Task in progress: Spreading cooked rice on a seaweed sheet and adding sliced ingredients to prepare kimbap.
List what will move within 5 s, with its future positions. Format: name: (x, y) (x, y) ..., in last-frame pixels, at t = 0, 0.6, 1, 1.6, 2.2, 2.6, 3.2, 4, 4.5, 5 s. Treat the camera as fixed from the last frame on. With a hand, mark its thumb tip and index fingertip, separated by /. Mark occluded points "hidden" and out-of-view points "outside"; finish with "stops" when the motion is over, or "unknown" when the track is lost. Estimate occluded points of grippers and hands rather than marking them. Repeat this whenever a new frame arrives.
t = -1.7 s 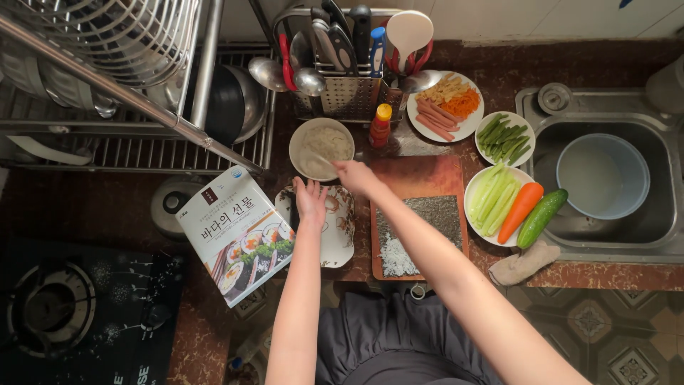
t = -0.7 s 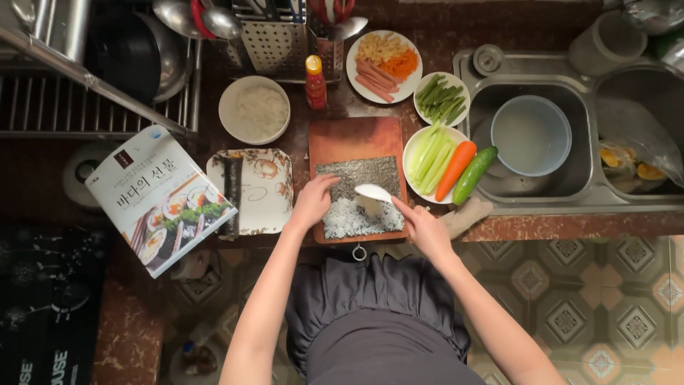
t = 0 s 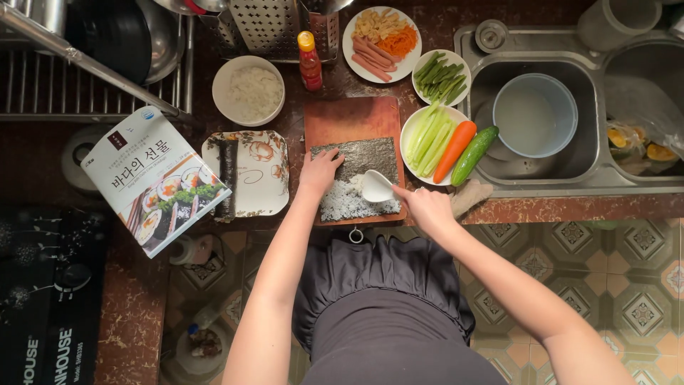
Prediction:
white plastic rice paddle: (381, 187) (373, 184) (374, 179) (396, 172) (395, 190) (405, 188) (401, 180) (380, 197) (359, 182) (358, 189)
right hand: (404, 201)/(394, 184) (388, 203)/(385, 187) (392, 188)/(397, 190) (419, 188)/(415, 181) (420, 205)/(412, 197) (429, 204)/(422, 196) (416, 198)/(410, 193) (397, 215)/(392, 206) (377, 198)/(371, 189) (374, 211)/(369, 202)

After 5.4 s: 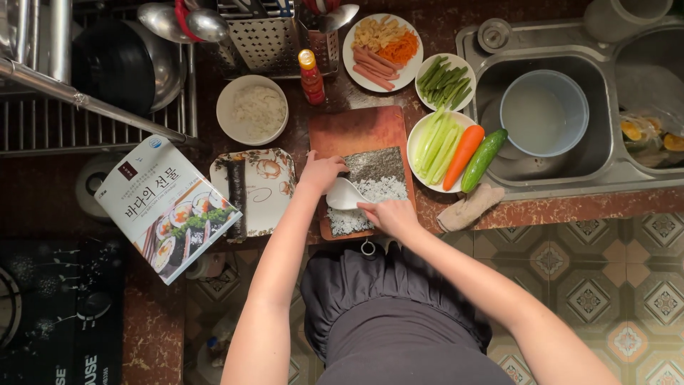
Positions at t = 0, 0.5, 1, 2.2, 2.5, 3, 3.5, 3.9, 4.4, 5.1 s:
white plastic rice paddle: (346, 197) (359, 205) (343, 195) (387, 180) (385, 203) (399, 205) (386, 197) (402, 198) (330, 138) (245, 117)
left hand: (329, 174)/(346, 171) (324, 174)/(345, 171) (327, 173)/(344, 170) (322, 169)/(343, 169) (321, 171)/(343, 168) (325, 171)/(345, 169) (322, 172)/(343, 168) (322, 166)/(339, 152) (300, 219)/(293, 203) (262, 245)/(257, 225)
right hand: (364, 211)/(360, 203) (381, 216)/(373, 208) (365, 202)/(360, 198) (404, 200)/(398, 193) (404, 219)/(401, 212) (417, 219)/(414, 212) (403, 210)/(400, 205) (422, 214)/(417, 207) (354, 162)/(347, 146) (256, 126)/(261, 121)

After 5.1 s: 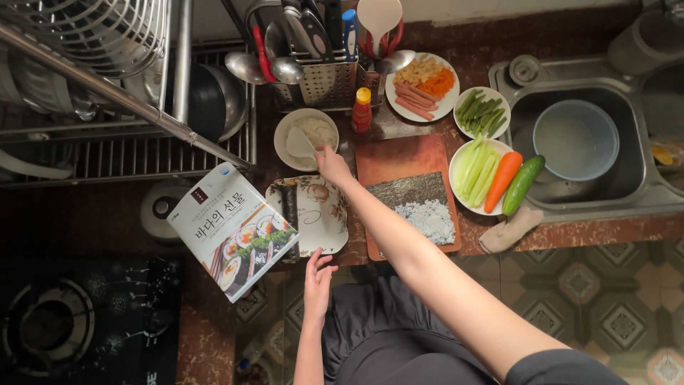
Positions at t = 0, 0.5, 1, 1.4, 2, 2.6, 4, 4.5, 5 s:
pale green cucumber strips: hidden hidden hidden hidden (475, 180) (447, 215) (420, 237) stops
left hand: (328, 268)/(320, 248) (322, 264)/(318, 244) (341, 257)/(341, 239) (383, 252)/(386, 236) (383, 256)/(383, 241) (437, 232)/(428, 201) (400, 237)/(402, 232) (394, 228)/(399, 222) (394, 234)/(399, 226)
right hand: (316, 154)/(319, 149) (333, 145)/(335, 147) (379, 167)/(380, 154) (484, 184)/(472, 172) (483, 177)/(472, 174) (459, 202)/(453, 200) (446, 227)/(444, 225) (450, 237)/(451, 228) (448, 233)/(447, 229)

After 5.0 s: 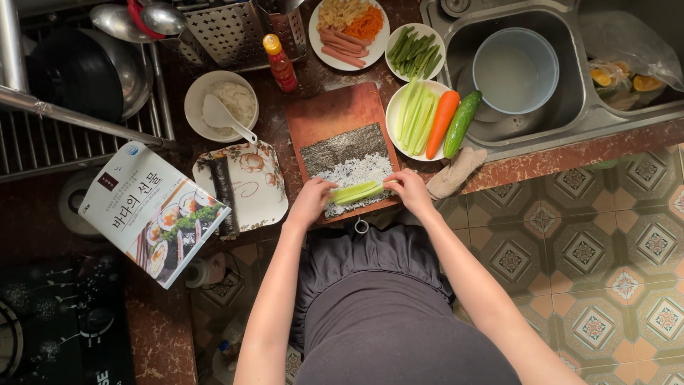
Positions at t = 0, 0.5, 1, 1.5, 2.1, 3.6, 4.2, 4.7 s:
pale green cucumber strips: (357, 192) (365, 191) (367, 193) (358, 188) (341, 191) (358, 192) stops
left hand: (331, 194)/(335, 186) (347, 197)/(349, 186) (344, 201)/(350, 186) (348, 192)/(345, 182) (330, 208)/(324, 199) (343, 203)/(345, 188) (350, 205)/(349, 186) (340, 195)/(333, 173)
right hand: (386, 185)/(386, 182) (393, 188)/(394, 179) (400, 187)/(400, 178) (392, 183)/(390, 172) (335, 184)/(335, 179) (369, 195)/(364, 183) (414, 150)/(416, 143) (447, 70)/(442, 61)

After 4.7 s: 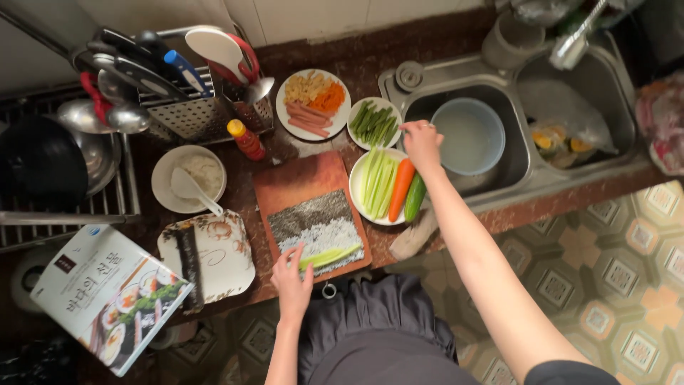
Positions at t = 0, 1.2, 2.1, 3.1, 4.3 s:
pink sausage strip: hidden hidden (312, 115) (312, 235) (328, 253)
left hand: (312, 267)/(303, 244) (294, 274)/(283, 263) (288, 258)/(286, 246) (290, 240)/(292, 230) (311, 250)/(315, 241)
right hand: (408, 135)/(402, 127) (368, 128)/(367, 121) (321, 112)/(323, 109) (323, 238)/(324, 237) (335, 258)/(328, 238)

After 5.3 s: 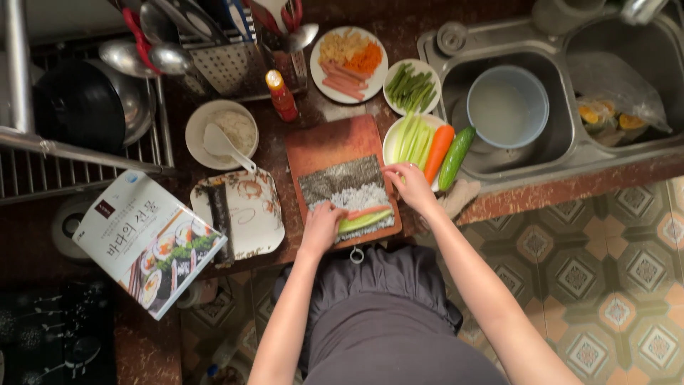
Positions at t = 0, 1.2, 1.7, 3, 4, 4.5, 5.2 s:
pale green cucumber strips: (363, 221) (363, 221) (363, 221) (363, 221) (364, 223) (360, 222) (342, 227)
pink sausage strip: (364, 212) (360, 213) (360, 213) (360, 213) (362, 215) (363, 216) (338, 221)
pink sausage strip: hidden (356, 120) (344, 211) (355, 209) (362, 213) (362, 213) (336, 218)
left hand: (340, 217)/(346, 213) (316, 206)/(316, 194) (328, 204)/(334, 198) (338, 216)/(340, 210) (359, 236)/(355, 209) (356, 233)/(355, 209) (334, 240)/(320, 214)
right hand: (388, 173)/(385, 169) (364, 119)/(364, 119) (357, 207)/(360, 203) (385, 210)/(385, 205) (374, 233)/(368, 206) (370, 226)/(368, 210) (357, 233)/(350, 209)

